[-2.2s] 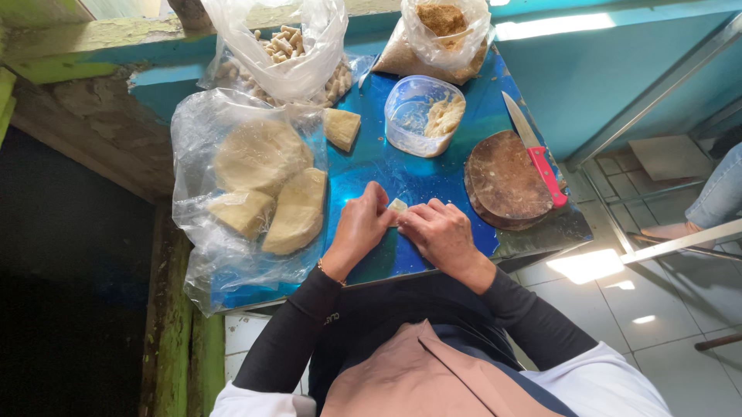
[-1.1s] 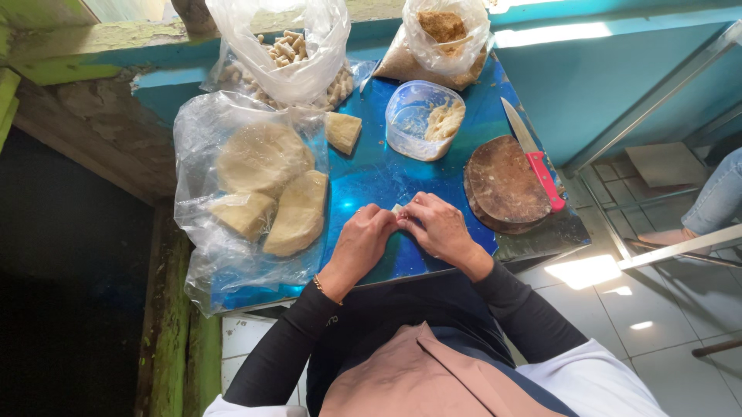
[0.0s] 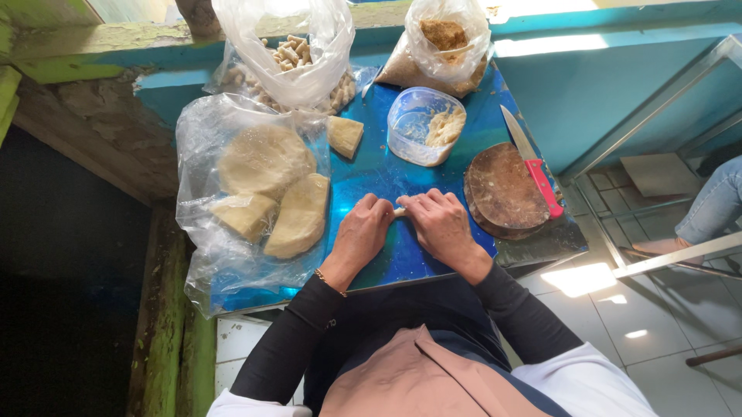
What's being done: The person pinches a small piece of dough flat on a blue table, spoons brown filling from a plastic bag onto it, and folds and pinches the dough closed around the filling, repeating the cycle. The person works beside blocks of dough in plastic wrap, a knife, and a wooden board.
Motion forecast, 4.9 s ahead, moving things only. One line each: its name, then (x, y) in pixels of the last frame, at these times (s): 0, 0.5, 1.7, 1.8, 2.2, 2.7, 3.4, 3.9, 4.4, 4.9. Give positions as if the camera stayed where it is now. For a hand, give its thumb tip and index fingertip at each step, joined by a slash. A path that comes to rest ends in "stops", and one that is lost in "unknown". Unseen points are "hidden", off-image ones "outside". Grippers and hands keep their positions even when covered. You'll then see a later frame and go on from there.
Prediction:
small thin dough wrapper: hidden hidden hidden hidden (375, 94) (401, 188) (409, 226) stops
left hand: (390, 215)/(387, 215) (381, 197)/(385, 213) (382, 205)/(377, 212) (382, 204)/(378, 205) (373, 198)/(373, 190) (386, 193)/(384, 187) (393, 241)/(396, 239) (407, 252)/(409, 230) (401, 249)/(398, 235) (397, 246)/(396, 236)
right hand: (408, 214)/(400, 200) (402, 203)/(396, 196) (345, 118)/(349, 118) (348, 109)/(349, 104) (371, 77)/(368, 80) (413, 183)/(406, 174) (441, 216)/(427, 204) (442, 149)/(436, 147) (434, 174)/(418, 169) (428, 218)/(402, 208)

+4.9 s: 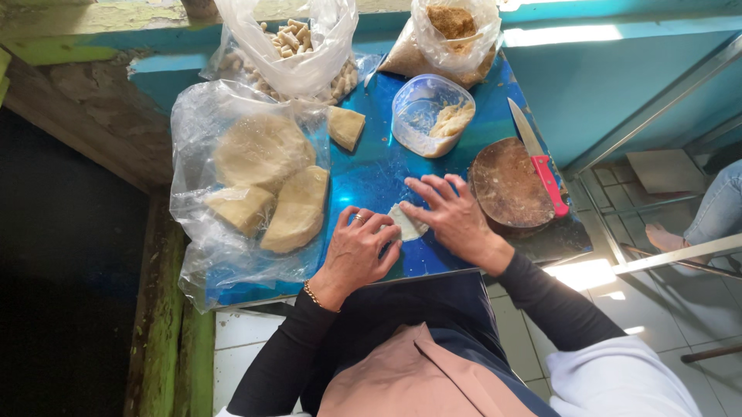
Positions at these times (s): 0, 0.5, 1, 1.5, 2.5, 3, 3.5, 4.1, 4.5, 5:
small plastic spoon: hidden hidden hidden hidden (466, 39) (416, 211) (420, 212) (416, 214) (422, 213) (463, 75)
left hand: (397, 244)/(396, 234) (397, 244)/(395, 235) (397, 244)/(396, 234) (394, 235)/(389, 227) (394, 235)/(389, 229) (386, 226)/(388, 210) (398, 240)/(408, 216) (402, 243)/(413, 219) (395, 236)/(402, 218) (392, 242)/(399, 227)
right hand: (429, 215)/(403, 204) (434, 159)/(431, 133) (462, 123)/(448, 108) (466, 25)/(468, 36) (491, 36)/(486, 43) (445, 202)/(446, 200) (443, 209)/(441, 203) (451, 216)/(436, 204) (455, 218)/(441, 208) (499, 81)/(489, 82)

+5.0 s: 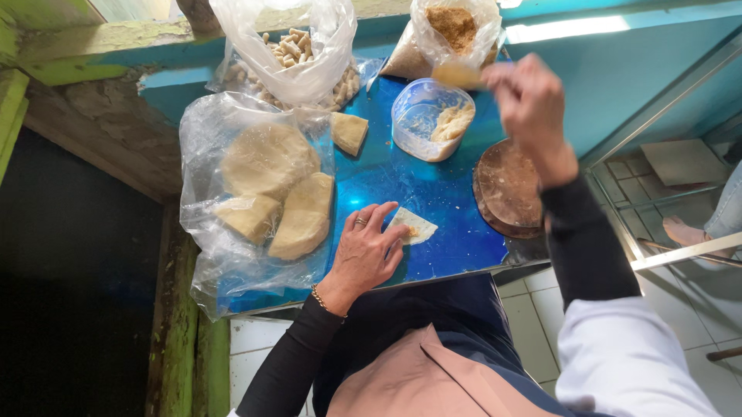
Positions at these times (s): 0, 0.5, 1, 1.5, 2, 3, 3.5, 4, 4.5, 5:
small thin dough wrapper: (413, 228) (408, 228) (411, 229) (410, 229) (408, 228) (406, 222) (405, 220) (405, 217) (403, 216) (398, 210)
left hand: (397, 246)/(404, 231) (387, 239)/(378, 234) (393, 237)/(386, 235) (399, 243)/(395, 231) (400, 245)/(399, 235) (398, 232)/(400, 228) (400, 224)/(397, 223) (401, 222)/(401, 218) (400, 220)/(398, 218) (395, 215)/(394, 207)
right hand: (499, 81)/(489, 82) (455, 96)/(454, 89) (430, 231)/(434, 224) (425, 234)/(433, 226) (417, 245)/(419, 222) (418, 238)/(411, 229) (408, 223)/(412, 217) (409, 225)/(413, 223) (411, 223)/(412, 216) (407, 225)/(401, 203)

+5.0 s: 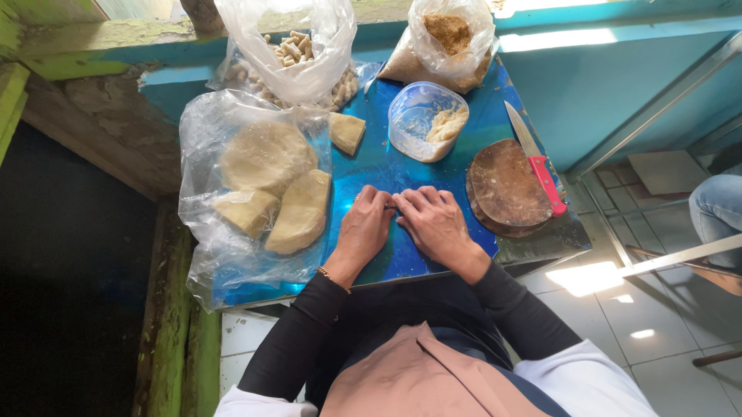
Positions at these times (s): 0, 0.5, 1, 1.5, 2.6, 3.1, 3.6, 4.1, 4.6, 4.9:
small thin dough wrapper: (393, 206) (511, 14) hidden hidden hidden hidden hidden hidden hidden hidden
small thin dough wrapper: hidden hidden hidden (361, 95) (406, 221) stops
left hand: (391, 211)/(390, 203) (385, 198)/(387, 206) (380, 200)/(376, 208) (376, 199)/(375, 211) (391, 231)/(384, 231) stops
right hand: (402, 221)/(397, 199) (501, 49)/(504, 35) (341, 129)/(344, 123) (363, 79)/(364, 79) (447, 142)/(439, 140) (446, 147)/(438, 132) (445, 144)/(439, 140) (442, 145)/(432, 136) (420, 217)/(396, 206) (422, 201)/(404, 193)

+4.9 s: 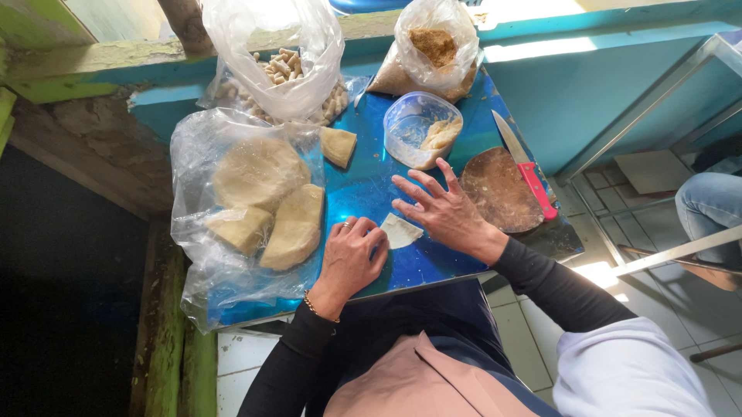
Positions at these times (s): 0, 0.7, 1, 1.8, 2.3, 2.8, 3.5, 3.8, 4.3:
small thin dough wrapper: (400, 232) (402, 231) (400, 229) (396, 215) (397, 215) (398, 227) stops
small plastic spoon: hidden hidden hidden hidden (447, 44) (417, 200) (408, 223) (408, 225) (434, 121)
left hand: (385, 244)/(381, 241) (386, 243)/(382, 241) (384, 243)/(380, 241) (381, 230)/(377, 228) (382, 230)/(379, 226) (374, 229)/(375, 223) (389, 248)/(399, 231) (390, 252)/(399, 236) (381, 243)/(386, 227)
right hand: (416, 212)/(398, 204) (434, 156)/(429, 153) (448, 121)/(438, 110) (441, 50)/(442, 57) (468, 42)/(466, 49) (438, 191)/(440, 189) (432, 222)/(421, 211) (433, 227)/(420, 212) (463, 118)/(461, 123)

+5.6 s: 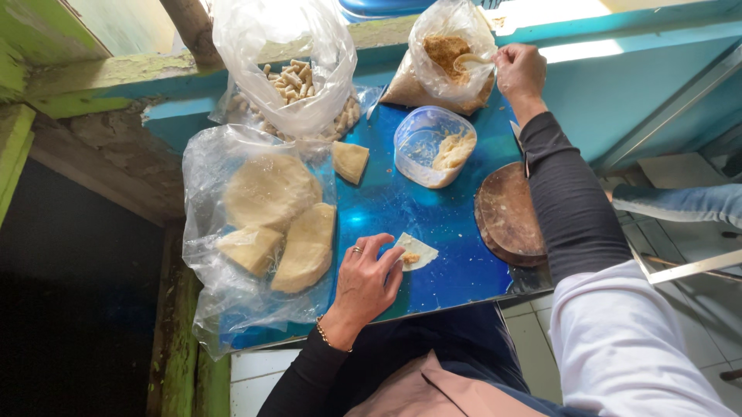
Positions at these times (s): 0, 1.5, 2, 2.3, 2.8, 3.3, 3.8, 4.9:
small plastic spoon: (472, 61) (430, 240) (427, 245) (430, 239) (478, 55) hidden hidden hidden
left hand: (398, 265)/(401, 250) (398, 265)/(403, 248) (403, 273)/(414, 253) (400, 268)/(405, 255) (403, 272)/(404, 257) (386, 265)/(379, 259) (392, 264)/(385, 262) (406, 262)/(402, 258)
right hand: (492, 46)/(494, 53) (453, 227)/(449, 225) (446, 235)/(441, 232) (452, 226)/(448, 223) (506, 49)/(500, 51) (451, 144)/(449, 142) (429, 257)/(434, 251) (416, 264)/(415, 257)

